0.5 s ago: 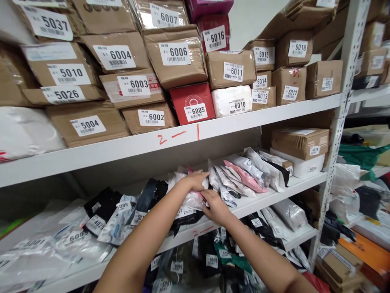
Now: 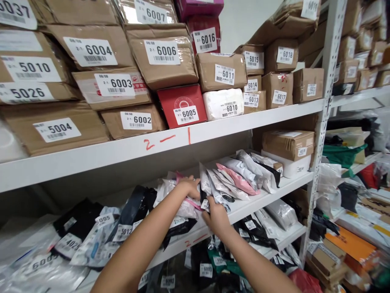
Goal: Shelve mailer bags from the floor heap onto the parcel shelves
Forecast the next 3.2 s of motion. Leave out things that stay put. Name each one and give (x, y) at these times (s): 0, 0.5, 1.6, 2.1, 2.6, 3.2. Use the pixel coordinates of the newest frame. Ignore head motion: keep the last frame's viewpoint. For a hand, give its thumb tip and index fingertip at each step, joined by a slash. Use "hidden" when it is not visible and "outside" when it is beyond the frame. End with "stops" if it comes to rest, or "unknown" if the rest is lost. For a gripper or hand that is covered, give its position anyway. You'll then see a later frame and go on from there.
grey-white mailer bag: (211, 189) (211, 189) (213, 190) (217, 199) stops
right hand: (207, 211)/(208, 198) (208, 218)/(206, 205) (217, 205)/(222, 190) (233, 206)/(235, 197) (276, 164)/(273, 156) (266, 163)/(268, 161)

